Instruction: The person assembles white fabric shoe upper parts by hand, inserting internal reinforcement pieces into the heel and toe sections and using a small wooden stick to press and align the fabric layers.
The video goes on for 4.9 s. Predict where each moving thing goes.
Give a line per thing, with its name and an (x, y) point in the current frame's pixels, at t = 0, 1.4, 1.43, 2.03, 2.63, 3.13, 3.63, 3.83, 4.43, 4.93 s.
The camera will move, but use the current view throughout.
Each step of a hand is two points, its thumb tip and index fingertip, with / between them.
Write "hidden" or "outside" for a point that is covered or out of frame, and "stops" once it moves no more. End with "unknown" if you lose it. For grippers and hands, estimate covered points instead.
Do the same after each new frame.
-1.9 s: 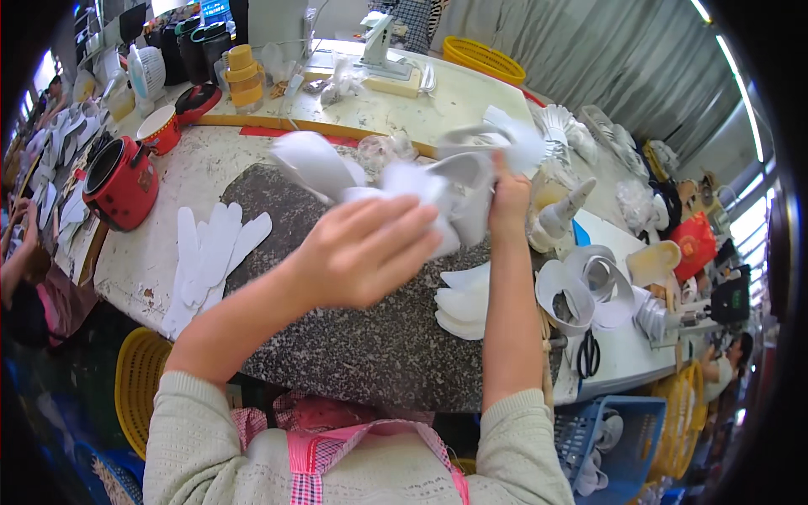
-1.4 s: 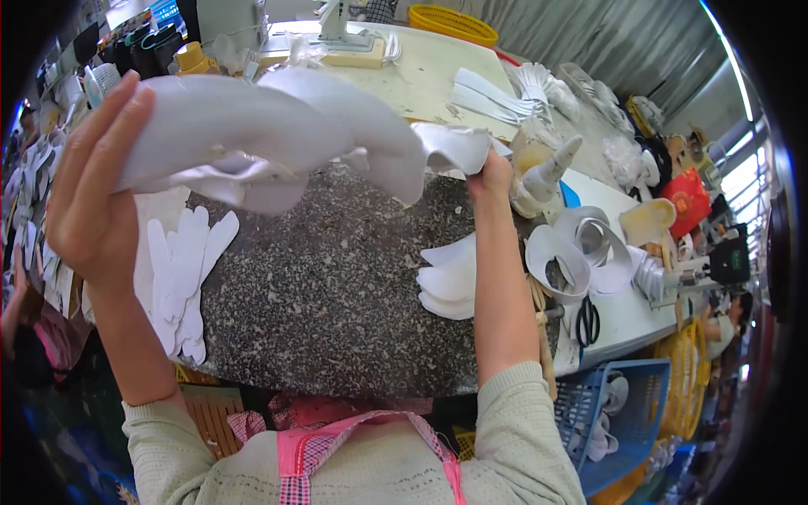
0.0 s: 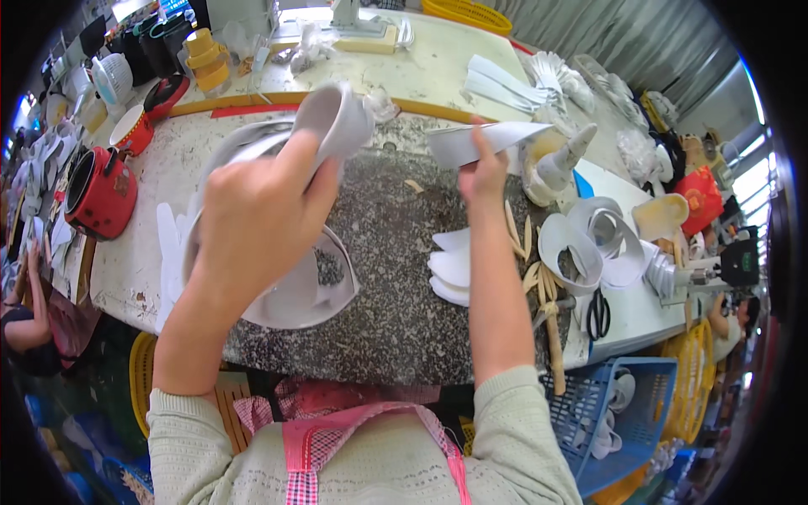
stack of white shoe uppers: (280, 202) (228, 212) stops
white shoe upper with sparkly bow: (477, 141) (428, 215) (427, 214) (377, 293) (384, 312) (385, 262) (360, 240) (356, 245) (335, 269) (355, 279)
left hand: (329, 176)/(314, 182) (367, 202)/(324, 146) (383, 237)/(337, 156) (342, 258)/(357, 245) (348, 291)/(369, 270) (337, 275)/(350, 253) (308, 245)/(322, 231) (310, 242)/(323, 229) (342, 333)/(354, 316) (331, 296)/(335, 271)
right hand: (479, 134)/(482, 121) (399, 282)/(402, 264) (399, 283)/(403, 263) (394, 296)/(386, 277) (420, 282)/(429, 258) (365, 324)/(371, 307) (370, 300)/(374, 299) (370, 313)/(375, 311) (381, 322)/(380, 317) (371, 322)/(372, 318)

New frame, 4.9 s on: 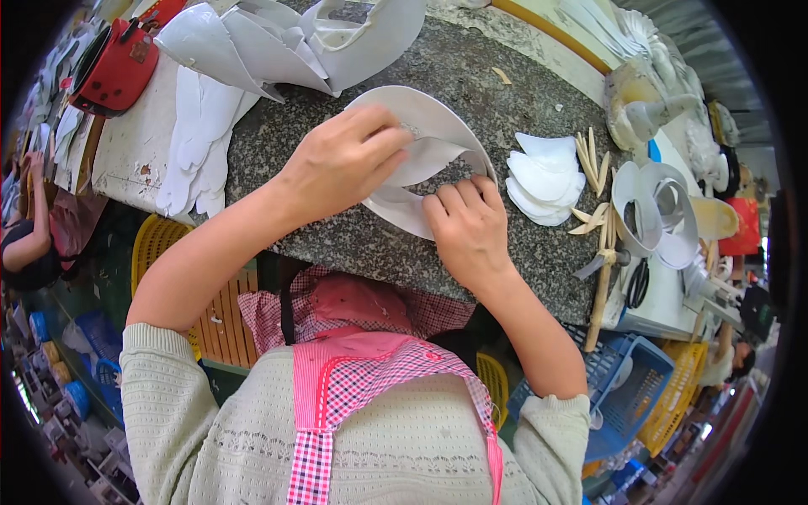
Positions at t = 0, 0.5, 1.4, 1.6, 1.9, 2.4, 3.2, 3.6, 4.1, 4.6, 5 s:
white shoe upper with sparkly bow: (423, 158) (398, 162) (397, 187) (404, 155) (445, 277) (415, 196) (405, 181) stops
white half-moon toe reinforcement: hidden hidden hidden hidden hidden hidden (548, 141) (592, 170) (404, 239) (408, 235) (416, 235)
left hand: (398, 167)/(415, 136) (370, 112)/(361, 110) (385, 239)/(404, 208) (385, 226)/(409, 208) (400, 309)/(412, 259) (377, 142)/(379, 125) (515, 210)/(523, 170) (501, 178)/(501, 138) (374, 235)/(372, 227) (380, 228)/(373, 229) (380, 267)/(391, 225)
right hand: (436, 213)/(437, 209) (427, 213)/(430, 215) (447, 248)/(435, 231) (466, 234)/(469, 226) (481, 320)/(472, 263) (468, 172)/(455, 165) (548, 131)/(549, 132) (643, 198)/(642, 203) (444, 228)/(459, 233) (444, 226)/(461, 231) (441, 220)/(458, 221)

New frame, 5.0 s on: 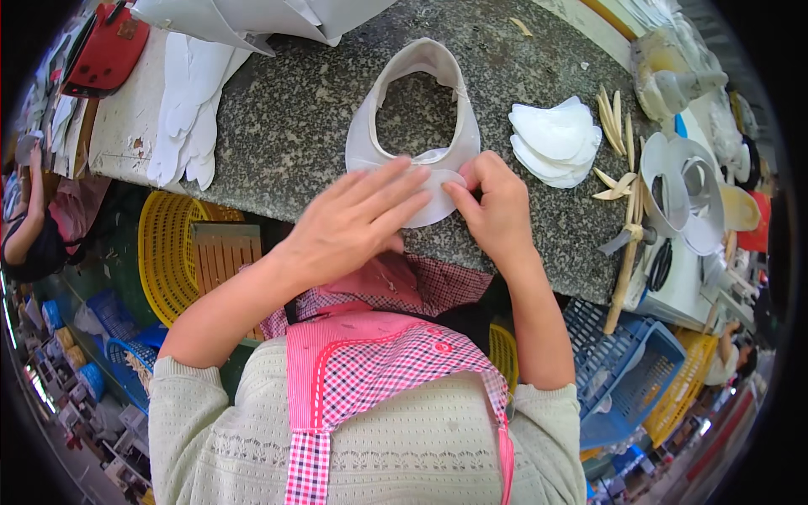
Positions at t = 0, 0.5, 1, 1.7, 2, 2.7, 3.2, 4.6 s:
stack of white shoe uppers: (265, 18) (265, 18) (265, 18) (265, 18) (265, 18) (265, 18) (265, 18) outside
white shoe upper with sparkly bow: (414, 130) (414, 130) (417, 129) (427, 184) (461, 201) (465, 101) (522, 120) (441, 146)
left hand: (386, 231)/(398, 184) (397, 213)/(430, 188) (390, 208)/(430, 188) (408, 259)/(429, 212) (340, 144)/(392, 100) (414, 71)/outside (452, 154)/(464, 111) outside
right hand: (455, 180)/(474, 182) (459, 195)/(468, 190) (492, 192)/(496, 187) (471, 204)/(462, 166) (565, 199)/(513, 189) (441, 222)/(476, 175) (498, 144)/(475, 134) (436, 211)/(434, 194)

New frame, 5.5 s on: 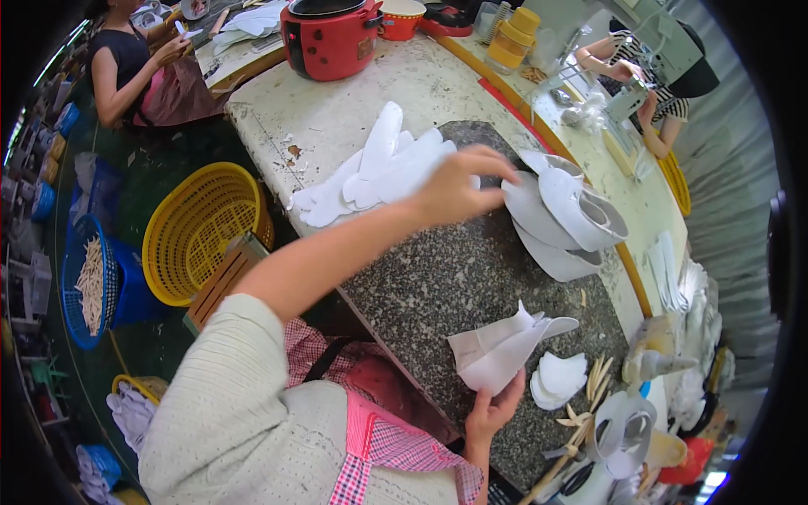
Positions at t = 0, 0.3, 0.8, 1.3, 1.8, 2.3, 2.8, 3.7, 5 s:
long white heel reinforcement strip: hidden hidden (415, 166) (503, 254) (538, 75) outside (327, 21) (310, 12) (597, 372)
left hand: (491, 201)/(509, 186) (382, 157)/(391, 139) (395, 170)/(388, 170) (412, 201)/(433, 196) (422, 51)/(425, 40) outside (311, 16)/(325, 15) (276, 8)/(278, 8) (482, 311)/(479, 281)
right hand: (489, 382)/(519, 364) (404, 345)/(428, 310) (359, 249)/(382, 209) (461, 336)/(506, 296) (522, 409)/(549, 393) (402, 343)/(403, 333) (403, 337)/(405, 330) (402, 332)/(402, 325) (572, 379)/(584, 367)

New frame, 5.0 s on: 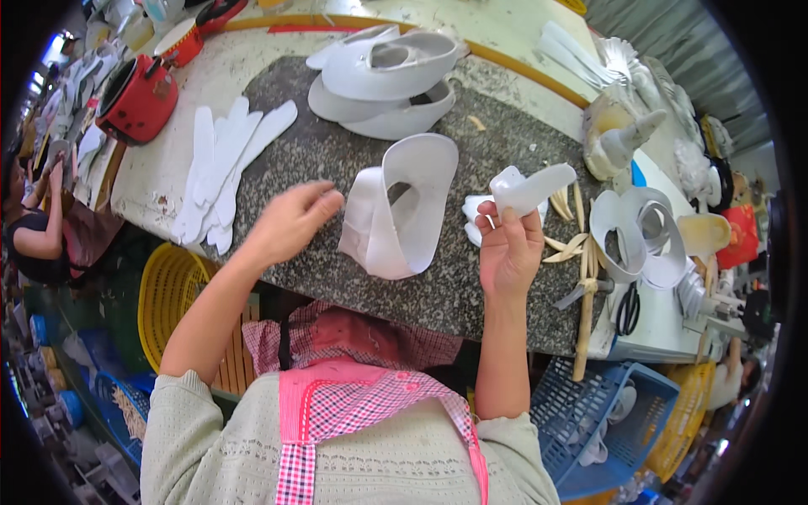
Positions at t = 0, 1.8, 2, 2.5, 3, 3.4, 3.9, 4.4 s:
white shoe upper with sparkly bow: (399, 208) (375, 220) (380, 217) (374, 181) (398, 178) (406, 187) (350, 168) (331, 209)
long white heel reinforcement strip: (530, 187) hidden hidden (392, 197) (402, 193) (377, 196) (344, 202) (335, 234)
left hand: (348, 206)/(335, 183) (320, 228)/(340, 194) (327, 234)/(347, 205) (344, 232)/(369, 211) (346, 223)/(376, 203) (344, 211)/(373, 195) (310, 239)/(317, 226) (312, 261)/(313, 248)
right hand: (504, 211)/(510, 191) (377, 231)/(380, 218) (376, 232)/(377, 214) (386, 200)/(412, 178) (401, 198)/(430, 167) (397, 220)/(401, 206) (361, 235)/(365, 212) (346, 225)/(353, 212)

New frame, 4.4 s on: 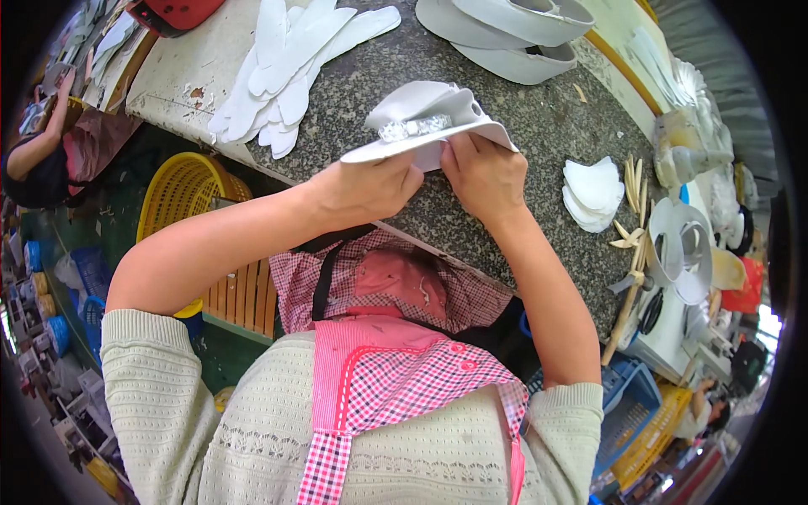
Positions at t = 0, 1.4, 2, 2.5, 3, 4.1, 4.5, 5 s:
white shoe upper with sparkly bow: (429, 126) (412, 138) (428, 146) (498, 82) (527, 166) (504, 115) (539, 162) (487, 116)
long white heel reinforcement strip: (428, 155) (421, 159) (425, 176) hidden hidden hidden hidden hidden
small wooden stick: hidden hidden hidden hidden hidden hidden (642, 198) (638, 173)
left hand: (393, 182)/(399, 166) (388, 184)/(397, 159) (385, 204)/(389, 182) (409, 110)/(439, 80) (533, 208)/(527, 141) (453, 149)/(464, 128) (481, 168)/(500, 152) (431, 142)/(453, 137)
right hand: (442, 148)/(454, 136) (448, 183)/(438, 162) (461, 193)/(444, 172) (494, 179)/(495, 151) (550, 219)/(555, 165) (567, 213)/(580, 194) (645, 204)/(645, 205) (638, 194)/(642, 200)

